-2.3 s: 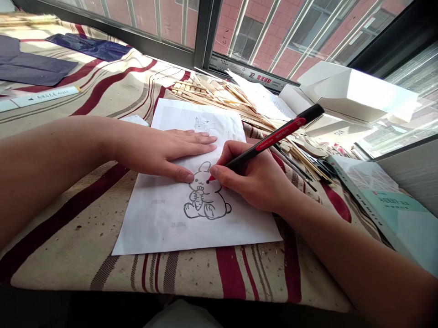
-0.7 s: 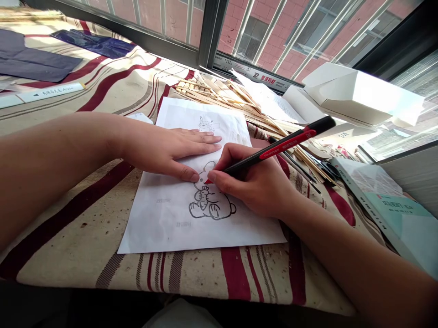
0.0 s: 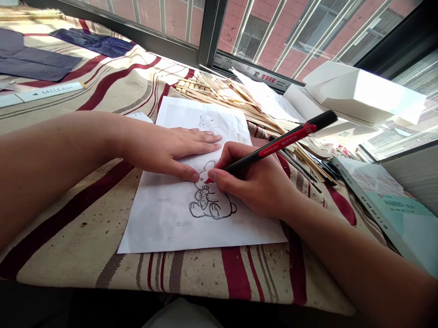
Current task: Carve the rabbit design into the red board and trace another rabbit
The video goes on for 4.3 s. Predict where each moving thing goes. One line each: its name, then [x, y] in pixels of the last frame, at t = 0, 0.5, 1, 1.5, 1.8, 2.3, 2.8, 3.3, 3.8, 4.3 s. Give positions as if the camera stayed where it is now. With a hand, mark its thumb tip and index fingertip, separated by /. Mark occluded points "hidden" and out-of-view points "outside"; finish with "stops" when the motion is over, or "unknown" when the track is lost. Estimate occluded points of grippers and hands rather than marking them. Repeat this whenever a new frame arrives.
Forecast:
black and red marker pen: [270, 149] [272, 149] [272, 145] [272, 154] [272, 155] [270, 160] [275, 153] [278, 153] [275, 155] [274, 156]
right hand: [199, 181]/[224, 178] [202, 180]/[225, 178] [209, 174]/[230, 176] [207, 183]/[224, 182] [204, 188]/[222, 183] [201, 194]/[216, 187] [204, 188]/[224, 183] [211, 187]/[228, 185] [209, 188]/[226, 188] [206, 190]/[222, 190]

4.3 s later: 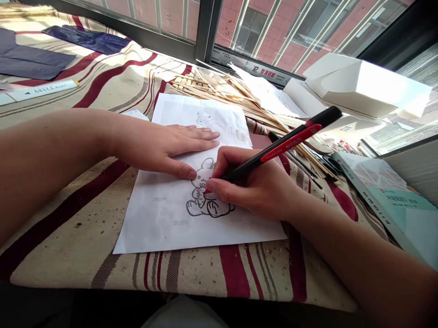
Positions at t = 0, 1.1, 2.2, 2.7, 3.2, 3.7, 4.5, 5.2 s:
black and red marker pen: [272, 152] [270, 156] [264, 161] [265, 158] [266, 160] [266, 161] [270, 154] [267, 157]
right hand: [203, 188]/[220, 187] [203, 204]/[222, 195] [197, 210]/[215, 200] [195, 207]/[212, 195] [200, 211]/[217, 199] [196, 211]/[215, 198] [197, 205]/[219, 193] [199, 203]/[215, 191]

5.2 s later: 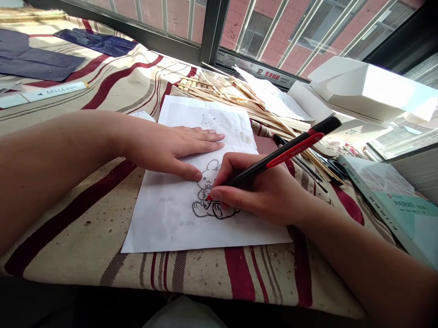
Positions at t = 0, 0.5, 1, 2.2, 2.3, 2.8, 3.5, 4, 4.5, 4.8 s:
black and red marker pen: [274, 159] [274, 159] [278, 156] [274, 155] [273, 156] [277, 155] [285, 150] [289, 146] [279, 154] [280, 157]
right hand: [205, 204]/[221, 193] [207, 200]/[227, 192] [209, 198]/[226, 190] [202, 194]/[221, 184] [202, 194]/[219, 185] [206, 198]/[224, 187] [214, 188]/[228, 185] [220, 184]/[234, 184] [209, 196]/[225, 189] [211, 200]/[228, 193]

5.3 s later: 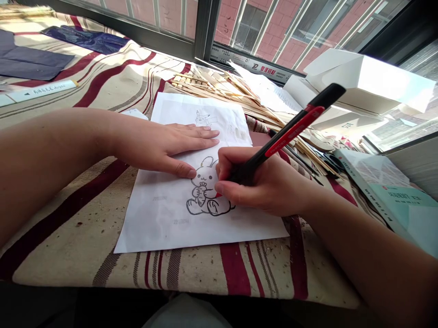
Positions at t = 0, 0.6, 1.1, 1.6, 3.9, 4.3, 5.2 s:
black and red marker pen: [279, 142] [295, 132] [268, 131] [266, 130] [268, 132] [270, 129] [275, 123]
left hand: [199, 177]/[218, 144] [197, 179]/[217, 145] [199, 177]/[217, 145] [220, 146]/[218, 150] [217, 154]/[233, 157] [221, 156]/[231, 157] [223, 151]/[232, 155]
right hand: [215, 188]/[233, 187] [208, 164]/[238, 160] [206, 157]/[228, 156] [208, 154]/[229, 153] [209, 151]/[223, 155] [209, 150]/[224, 154] [217, 148]/[231, 152]

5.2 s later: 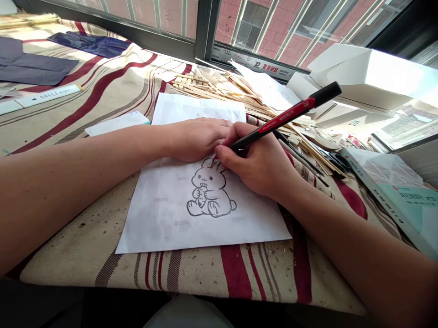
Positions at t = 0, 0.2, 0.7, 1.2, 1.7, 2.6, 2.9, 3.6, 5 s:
black and red marker pen: [276, 123] [276, 125] [275, 129] [271, 131] [273, 128] [281, 123] [283, 122] [286, 119] [290, 119]
left hand: [224, 152]/[233, 155] [226, 150]/[230, 156] [223, 148]/[237, 152] [229, 150]/[243, 150] [227, 148]/[235, 154] [226, 146]/[237, 152] [227, 145]/[238, 151] [228, 142]/[237, 149] [226, 143]/[231, 147]
right hand: [217, 149]/[231, 153] [218, 149]/[231, 154] [216, 154]/[230, 158] [210, 158]/[228, 162] [213, 157]/[231, 160] [218, 151]/[234, 155] [220, 149]/[235, 153] [224, 148]/[245, 151] [231, 153]/[247, 156]

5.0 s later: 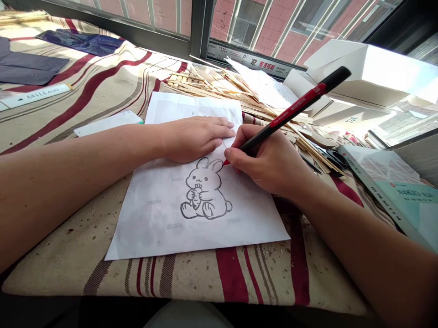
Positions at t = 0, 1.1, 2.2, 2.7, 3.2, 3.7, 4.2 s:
black and red marker pen: [286, 117] [283, 123] [279, 123] [282, 119] [294, 126] [281, 130] [281, 127]
right hand: [227, 152]/[243, 155] [218, 153]/[234, 158] [213, 153]/[232, 156] [219, 149]/[236, 154] [222, 155]/[238, 159] [219, 163]/[234, 165] [220, 165]/[238, 167]

